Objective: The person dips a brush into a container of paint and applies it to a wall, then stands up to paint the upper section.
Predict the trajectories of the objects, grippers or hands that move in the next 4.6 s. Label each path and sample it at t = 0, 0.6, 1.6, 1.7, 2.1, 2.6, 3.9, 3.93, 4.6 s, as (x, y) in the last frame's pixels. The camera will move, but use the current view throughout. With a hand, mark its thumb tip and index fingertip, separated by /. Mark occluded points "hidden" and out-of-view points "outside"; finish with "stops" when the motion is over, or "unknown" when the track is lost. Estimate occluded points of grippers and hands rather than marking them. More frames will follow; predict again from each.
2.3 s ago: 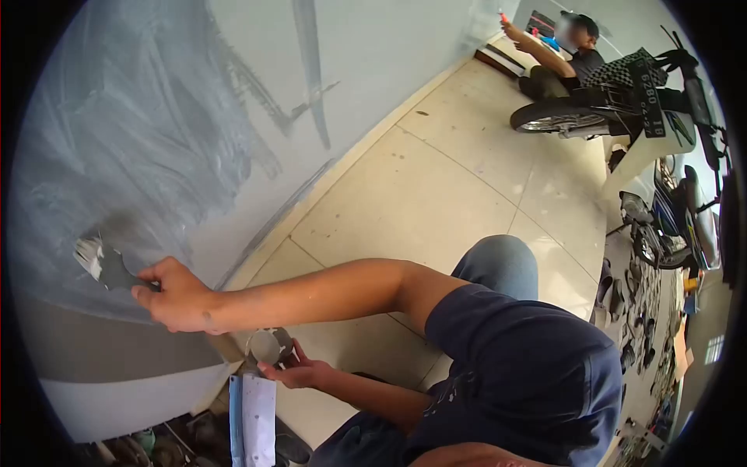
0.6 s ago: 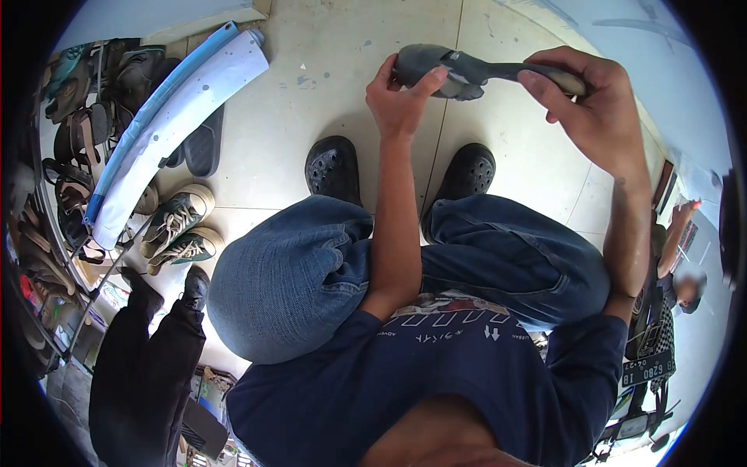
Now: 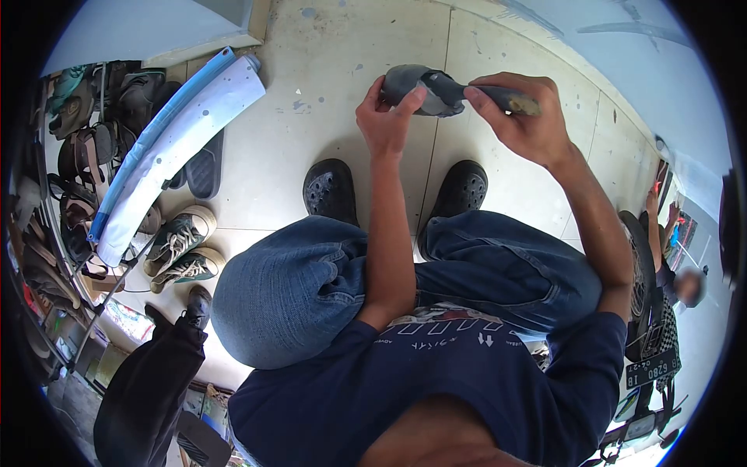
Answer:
paintbrush with dark gray handle: (460, 92) (496, 91) (522, 106) (518, 108) (519, 110) (501, 116) (567, 72) (569, 68) hidden
small gray paint cup: (409, 89) (406, 86) (405, 82) (405, 82) (407, 82) (411, 81) (420, 61) (420, 58) (364, 61)
left hand: (419, 90)/(392, 79) (411, 84)/(388, 77) (399, 81)/(388, 72) (406, 83)/(386, 73) (402, 81)/(391, 73) (396, 80)/(385, 73) (398, 54)/(399, 55) (396, 51)/(398, 54) (333, 61)/(344, 63)
right hand: (475, 94)/(476, 88) (531, 84)/(518, 79) (551, 119)/(535, 102) (544, 123)/(532, 103) (539, 131)/(536, 111) (524, 150)/(522, 133) (610, 83)/(589, 69) (614, 80)/(593, 65) unknown

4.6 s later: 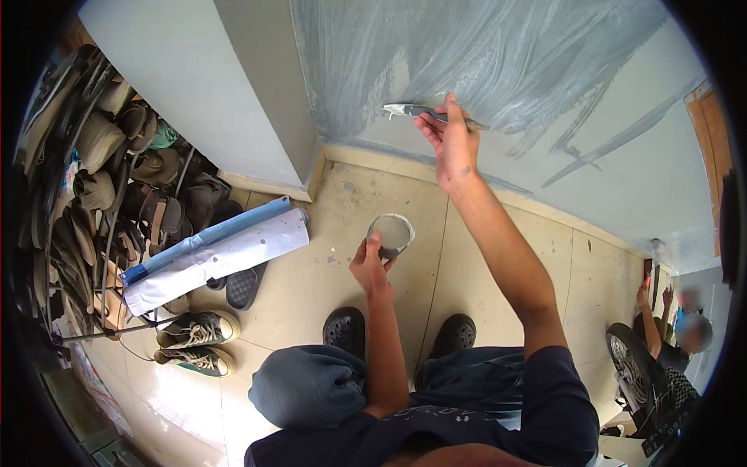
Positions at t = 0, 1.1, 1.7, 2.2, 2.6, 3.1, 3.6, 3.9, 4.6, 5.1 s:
paintbrush with dark gray handle: (427, 113) (420, 128) (457, 60) (416, 114) hidden (418, 149) (628, 40) (503, 97) (611, 71) (400, 120)
small gray paint cup: (390, 236) (365, 243) (356, 242) (353, 243) (357, 236) (347, 251) (369, 242) (368, 247) (373, 247) (360, 252)
left hand: (374, 234)/(376, 235) (347, 244)/(346, 243) (341, 245)/(336, 240) (338, 247)/(334, 241) (339, 239)/(336, 234) (331, 257)/(329, 248) (354, 241)/(356, 235) (350, 249)/(350, 241) (357, 253)/(348, 243) (347, 260)/(337, 249)
right hand: (451, 94)/(439, 110) (445, 154)/(435, 130) (471, 101)/(463, 71) (441, 141)/(426, 117) unknown

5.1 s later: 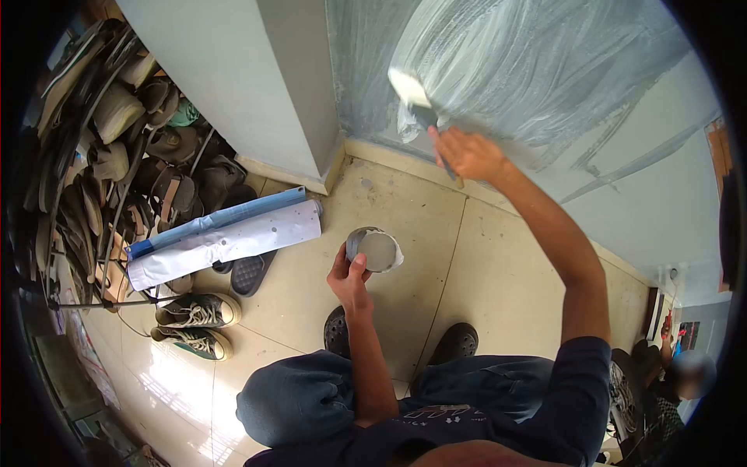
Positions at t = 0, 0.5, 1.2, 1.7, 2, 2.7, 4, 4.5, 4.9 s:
paintbrush with dark gray handle: (427, 120) (415, 105) (396, 145) (487, 89) (410, 150) (529, 64) (507, 193) (562, 228) (470, 188)
small gray paint cup: (373, 250) (353, 257) (352, 260) (359, 252) (351, 259) (364, 251) (375, 251) (403, 251) (412, 254)
left hand: (360, 256)/(351, 244) (342, 263)/(331, 251) (334, 267)/(330, 255) (337, 257)/(339, 246) (333, 266)/(330, 255) (348, 254)/(343, 244) (355, 256)/(360, 243) (383, 253)/(384, 240) (397, 258)/(397, 244)
right hand: (441, 150)/(434, 127) (438, 127)/(426, 110) (414, 163)/(405, 151) (497, 115)/(498, 96) (422, 171)/(416, 154) (540, 87)/(537, 69) (512, 213)/(513, 202) (557, 242)/(560, 236) (481, 209)/(481, 200)

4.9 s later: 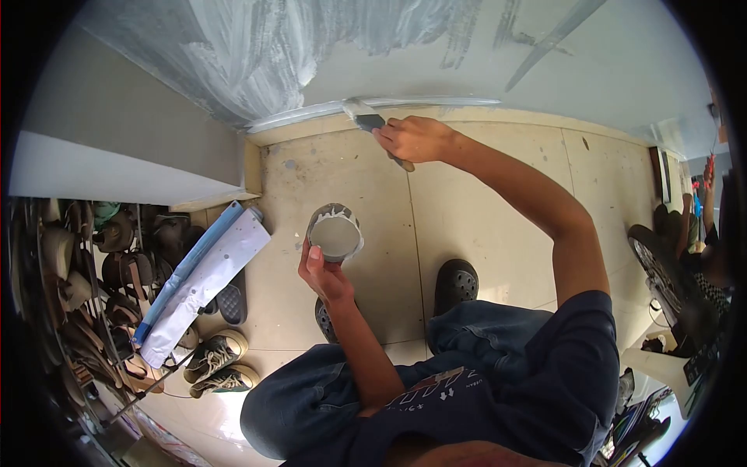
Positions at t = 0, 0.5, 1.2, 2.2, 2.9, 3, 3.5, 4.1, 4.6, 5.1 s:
paintbrush with dark gray handle: (375, 125) outside (340, 96) (370, 78) (373, 113) (377, 109) outside (425, 80) hidden (248, 94)
small gray paint cup: (334, 232) (318, 239) (314, 244) (315, 242) (322, 242) (326, 242) (339, 229) (334, 234) (302, 222) (273, 241)
left hand: (312, 249)/(317, 226) (296, 257)/(297, 237) (293, 262)/(294, 241) (296, 258)/(296, 236) (304, 258)/(304, 236) (306, 258)/(306, 236) (320, 242)/(318, 223) (315, 249)/(312, 230) (280, 235)/(286, 218) (253, 259)/(261, 237)
right hand: (400, 142)/(395, 132) outside (367, 113)/(347, 99) (406, 96)/(382, 79) (393, 134)/(381, 118) (398, 130)/(384, 114) outside (457, 108)/(442, 87) unknown

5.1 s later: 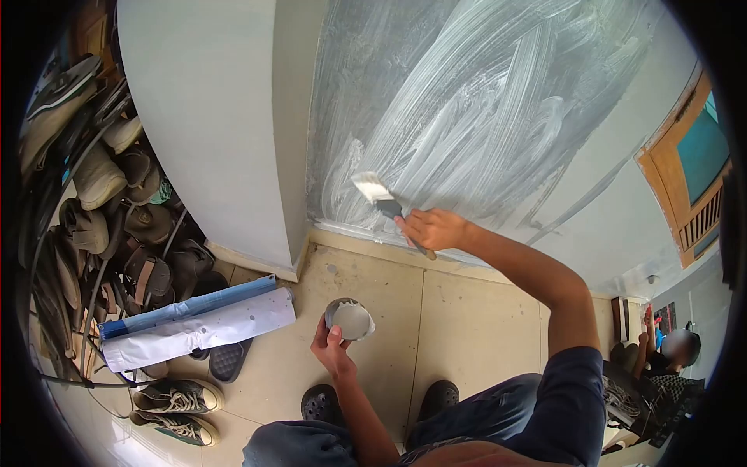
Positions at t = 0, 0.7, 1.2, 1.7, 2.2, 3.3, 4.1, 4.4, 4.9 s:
paintbrush with dark gray handle: (392, 210) outside (355, 189) outside (368, 209) (335, 217) (354, 170) (328, 241) (502, 154)
small gray paint cup: (349, 320) (346, 312) (336, 323) (334, 314) (338, 323) (329, 330) (341, 324) (330, 334) (358, 326)
left hand: (335, 327)/(330, 314) (332, 318)/(327, 306) (319, 333)/(313, 315) (319, 320)/(314, 308) (322, 332)/(316, 314) (313, 341)/(306, 322) (326, 333)/(320, 315) (318, 346)/(308, 327) (344, 336)/(337, 317)
right hand: (408, 232)/(401, 215) outside (375, 206)/(364, 195) outside (389, 230)/(378, 214) (350, 236)/(342, 222) (362, 196)/(352, 179) (334, 256)/(330, 242) (497, 145)/(492, 127)

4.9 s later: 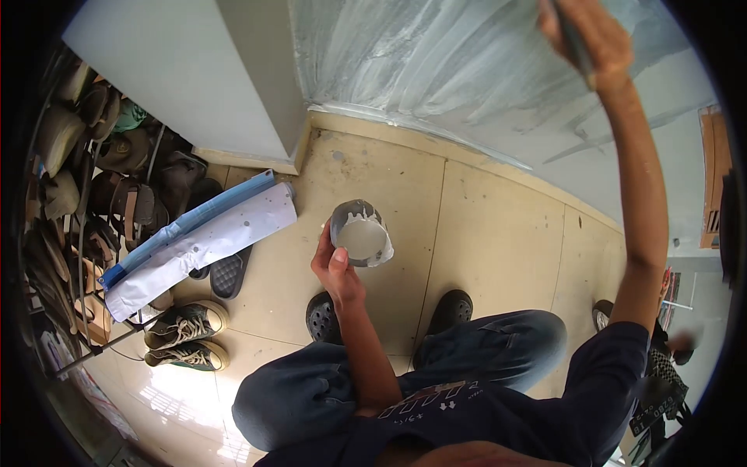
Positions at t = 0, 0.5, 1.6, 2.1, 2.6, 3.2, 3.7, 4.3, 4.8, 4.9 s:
paintbrush with dark gray handle: (567, 29) (399, 145) (491, 235) (489, 214) (458, 156) (525, 182) (401, 141) (531, 181) (457, 154) (488, 165)
small gray paint cup: (361, 233) (382, 242) (420, 233) (411, 234) (394, 245) (411, 239) (395, 254) (418, 239) (387, 245) (393, 241)
left hand: (341, 249)/(336, 220) (361, 256)/(363, 231) (410, 236)/(396, 217) (400, 242)/(389, 220) (377, 255)/(372, 231) (392, 249)/(393, 226) (376, 272)/(377, 241) (399, 250)/(400, 226) (371, 258)/(364, 229) (381, 254)/(372, 226)
right hand: (560, 17)/outside (404, 164)/(409, 144) (542, 242)/(508, 237) (492, 229)/(488, 229) (452, 170)/(440, 181) (517, 193)/(508, 192) (409, 157)/(400, 155) (524, 192)/(512, 197) (461, 173)/(450, 173) (488, 178)/(479, 178)

